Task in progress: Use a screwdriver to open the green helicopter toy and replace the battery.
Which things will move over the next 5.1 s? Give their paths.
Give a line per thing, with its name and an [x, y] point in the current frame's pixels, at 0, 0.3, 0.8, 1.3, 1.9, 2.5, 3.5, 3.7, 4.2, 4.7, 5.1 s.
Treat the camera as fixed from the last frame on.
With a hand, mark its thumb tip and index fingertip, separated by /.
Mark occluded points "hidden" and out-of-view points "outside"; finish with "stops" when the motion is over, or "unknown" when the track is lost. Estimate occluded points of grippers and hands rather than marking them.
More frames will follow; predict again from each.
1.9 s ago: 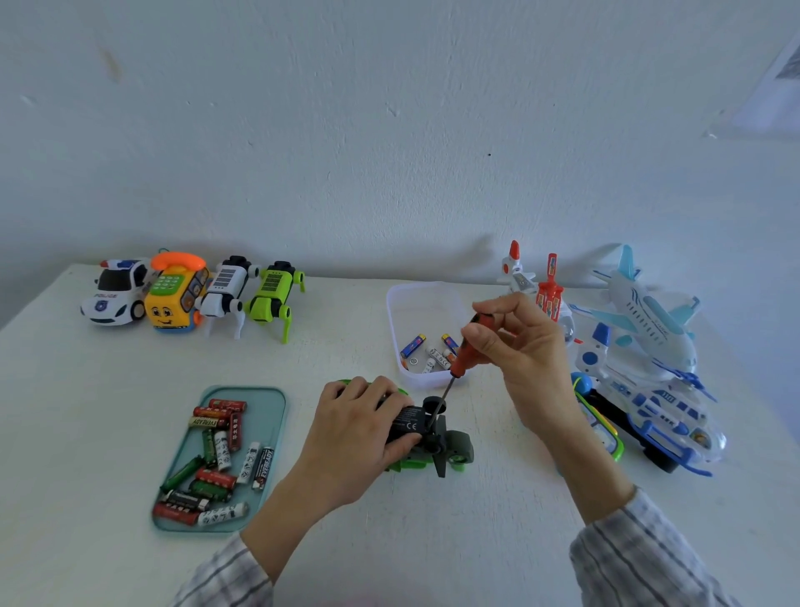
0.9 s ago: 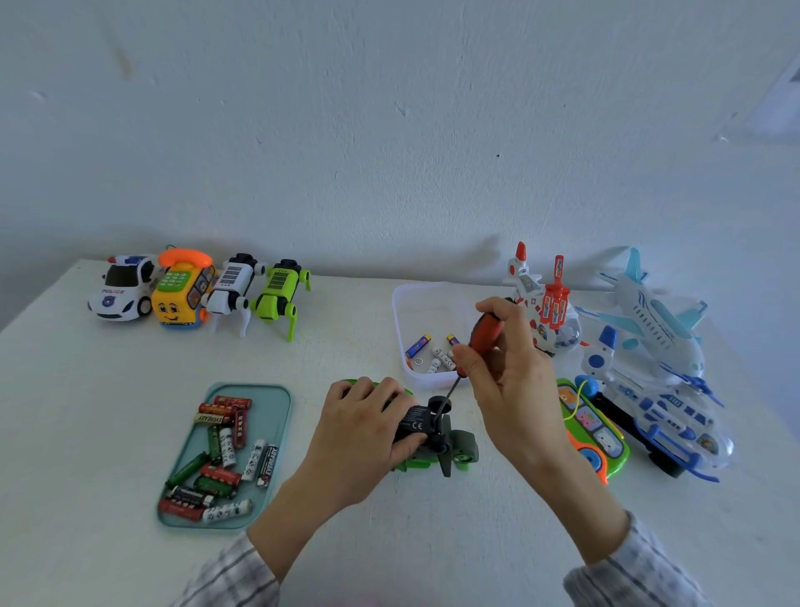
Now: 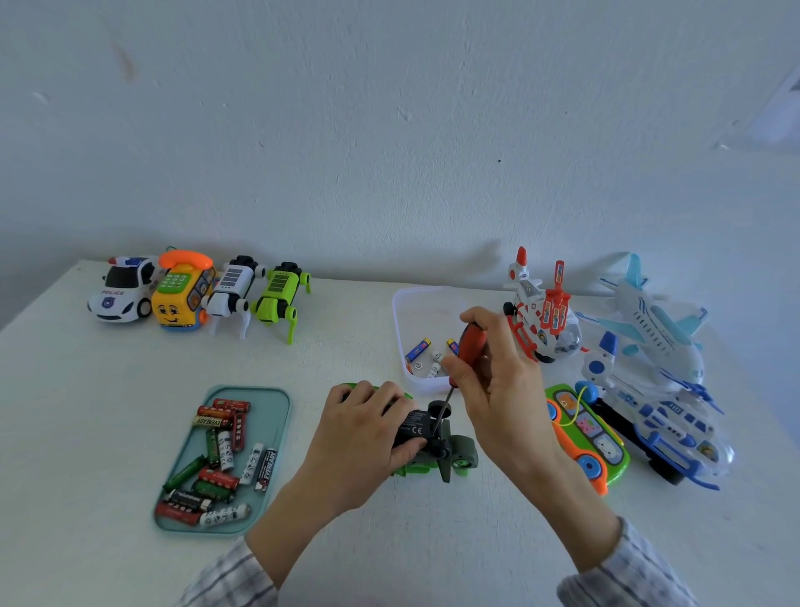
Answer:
red-handled screwdriver: [460, 367] [455, 372] [464, 370] [459, 372] [462, 370] [468, 370] [450, 368] [457, 365] [473, 366] [471, 375] [494, 382]
right hand: [445, 355]/[457, 320] [432, 355]/[443, 330] [473, 338]/[480, 331] [467, 330]/[472, 325] [476, 330]/[475, 329] [473, 335]/[486, 327] [453, 329]/[455, 318] [463, 323]/[463, 319] [482, 331]/[482, 319] [454, 362]/[479, 328] [482, 372]/[510, 346]

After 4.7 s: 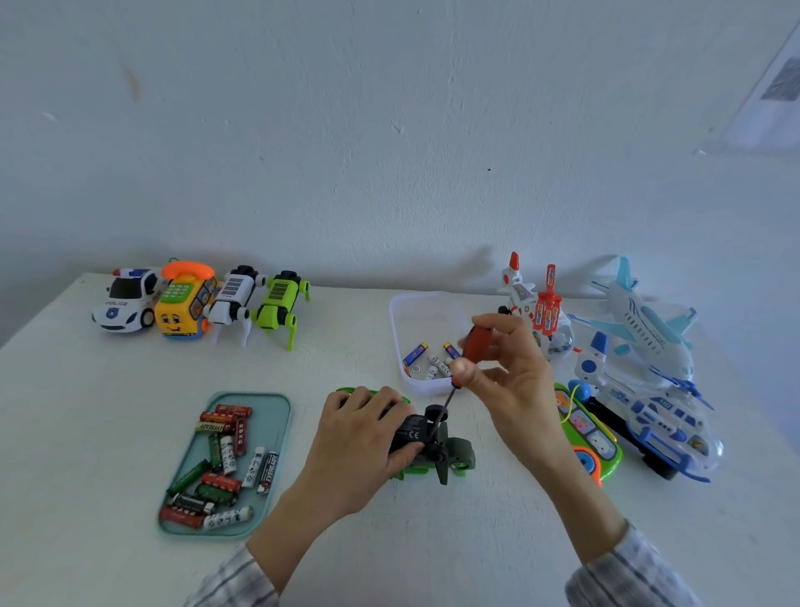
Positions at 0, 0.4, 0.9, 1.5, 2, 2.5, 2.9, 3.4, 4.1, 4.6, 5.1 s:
green toy helicopter: [411, 442] [411, 446] [411, 445] [411, 442] [411, 440] [411, 441] [412, 442] [404, 441] [398, 438] [379, 434] [395, 434]
red-handled screwdriver: [464, 370] [486, 377] [469, 381] [499, 408] [493, 378] [497, 380] [507, 397] [487, 388] [496, 407] [457, 459] [471, 351]
left hand: [419, 439]/[406, 418] [418, 445]/[403, 420] [416, 443]/[401, 422] [417, 441]/[406, 418] [418, 439]/[406, 419] [419, 439]/[409, 418] [420, 426]/[412, 410] [397, 444]/[375, 404] [403, 442]/[377, 399] [403, 441]/[374, 394] [404, 443]/[373, 403]
right hand: [448, 359]/[470, 326] [475, 368]/[500, 341] [451, 379]/[466, 352] [504, 391]/[532, 377] [476, 366]/[507, 343] [487, 358]/[519, 340] [508, 374]/[538, 363] [472, 377]/[511, 352] [498, 395]/[505, 400] [404, 404]/[418, 418] [451, 353]/[458, 354]

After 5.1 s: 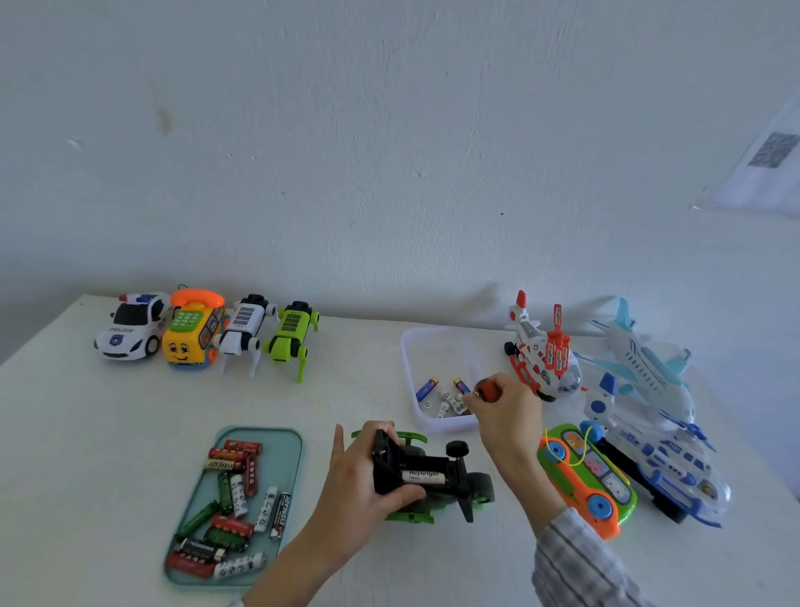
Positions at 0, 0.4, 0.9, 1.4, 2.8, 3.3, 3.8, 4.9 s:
green toy helicopter: [421, 479] [422, 483] [422, 493] [423, 501] [431, 499] [433, 498] [436, 501] [437, 485]
red-handled screwdriver: [489, 392] [496, 372] [422, 431] [388, 434] [460, 385] [481, 435] [477, 433] [546, 482]
white AA battery: [424, 477] [423, 480] [426, 489] [424, 494] hidden hidden hidden hidden
white AA battery: hidden hidden hidden hidden [431, 493] [434, 491] [436, 494] [440, 474]
left hand: [430, 488]/[400, 446] [425, 492]/[397, 453] [425, 496]/[394, 446] [426, 496]/[397, 435] [435, 503]/[407, 458] [444, 503]/[411, 455] [451, 510]/[411, 465] [439, 491]/[416, 456]
right hand: [468, 392]/[476, 394] [465, 356]/[477, 387] [402, 395]/[423, 423] [361, 423]/[392, 437] [455, 392]/[464, 392] [447, 404]/[475, 435] [452, 400]/[478, 436] [530, 478]/[531, 477]

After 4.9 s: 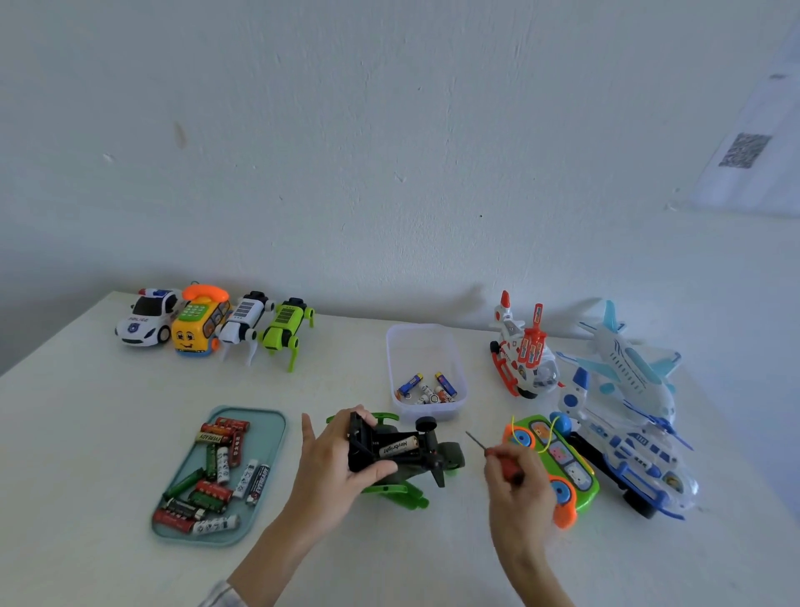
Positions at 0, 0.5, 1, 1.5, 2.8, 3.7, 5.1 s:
green toy helicopter: [395, 457] [392, 458] [375, 457] [297, 448] [35, 457] [120, 482] [108, 497]
red-handled screwdriver: [502, 462] [479, 465] stops
left hand: [398, 464]/[376, 428] [400, 470]/[378, 430] [391, 471]/[367, 415] [302, 462]/[278, 426] [44, 475]/outside [109, 505]/[109, 435] [99, 523]/[99, 450]
right hand: [491, 459]/[488, 457] [443, 440]/[435, 437] [401, 433]/[404, 439] [417, 381]/[425, 380] [176, 513]/[208, 489] [299, 431]/[300, 411] [297, 400]/[297, 403]

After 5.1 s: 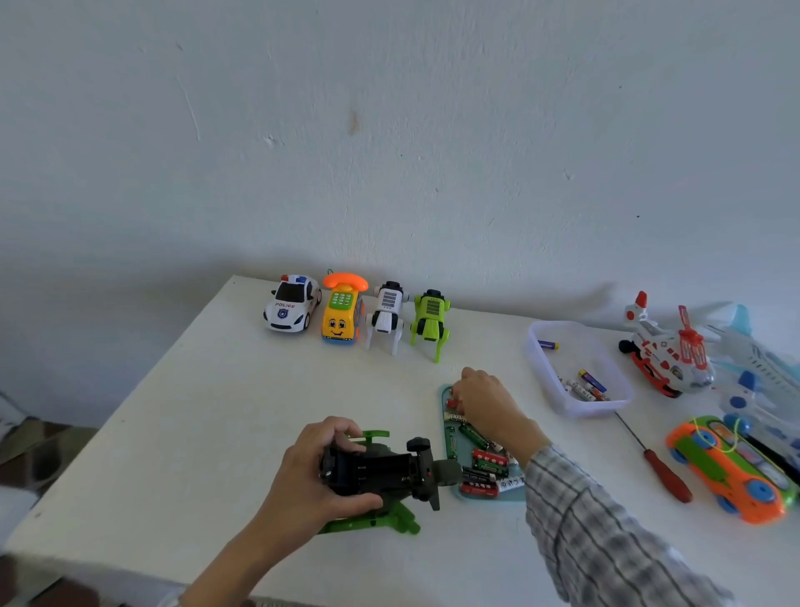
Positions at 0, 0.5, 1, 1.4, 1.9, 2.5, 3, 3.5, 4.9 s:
red AA battery: hidden [435, 429] [387, 471] [381, 474] [384, 469] [385, 467] [386, 470] [379, 474] [389, 474]
red AA battery: [465, 401] [465, 401] [465, 401] [465, 401] [464, 394] [463, 387] [445, 401] [394, 462] [390, 462]
right hand: [464, 392]/[460, 394] [440, 424]/[452, 416] [390, 461]/[404, 473] [394, 466]/[404, 482] [436, 404]/[435, 426] [470, 390]/[449, 381] [454, 405]/[461, 401] [398, 451]/[379, 439] [490, 440]/[491, 440]

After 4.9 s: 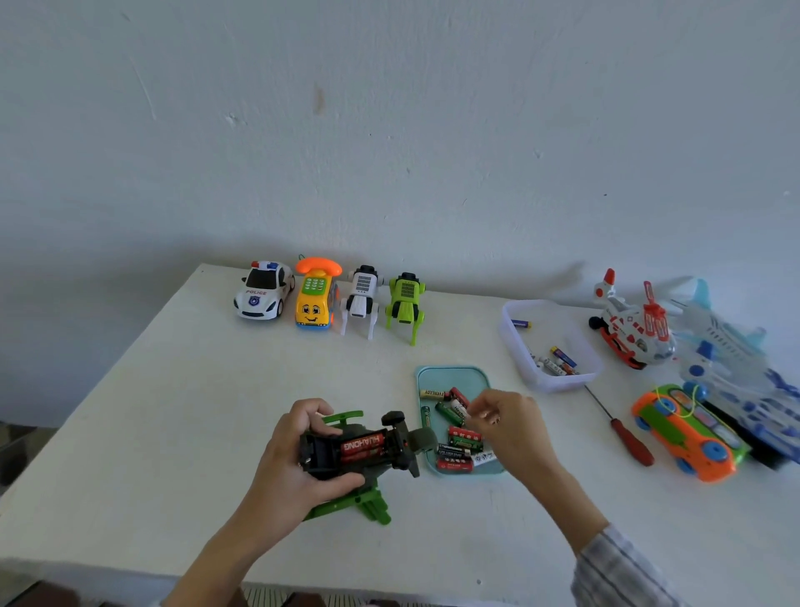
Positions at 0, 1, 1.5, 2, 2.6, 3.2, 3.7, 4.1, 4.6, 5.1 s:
green toy helicopter: [360, 459] [363, 462] [360, 461] [345, 462] [340, 460] [358, 456] [372, 458] stops
red-handled screwdriver: [620, 428] [620, 428] [620, 428] [620, 428] [620, 428] [620, 428] [620, 428] [620, 428] [618, 427] [538, 376]
red AA battery: [465, 434] [460, 418] [438, 384] [349, 435] [358, 442] [368, 450] hidden hidden hidden hidden
left hand: [364, 483]/[336, 417] [369, 486]/[336, 422] [364, 484]/[336, 415] [362, 476]/[338, 408] [361, 478]/[333, 414] [365, 476]/[341, 427] [381, 458]/[386, 436] [382, 443]/[379, 434] [388, 449]/[378, 436] [388, 454]/[384, 440]
right hand: [464, 417]/[465, 417] [467, 413]/[466, 414] [438, 400]/[426, 360] [352, 444]/[325, 429] [377, 450]/[348, 459] [375, 481]/[385, 386] [381, 468]/[392, 406] [472, 413]/[485, 365] [632, 453]/[633, 431] [524, 359]/[537, 360]

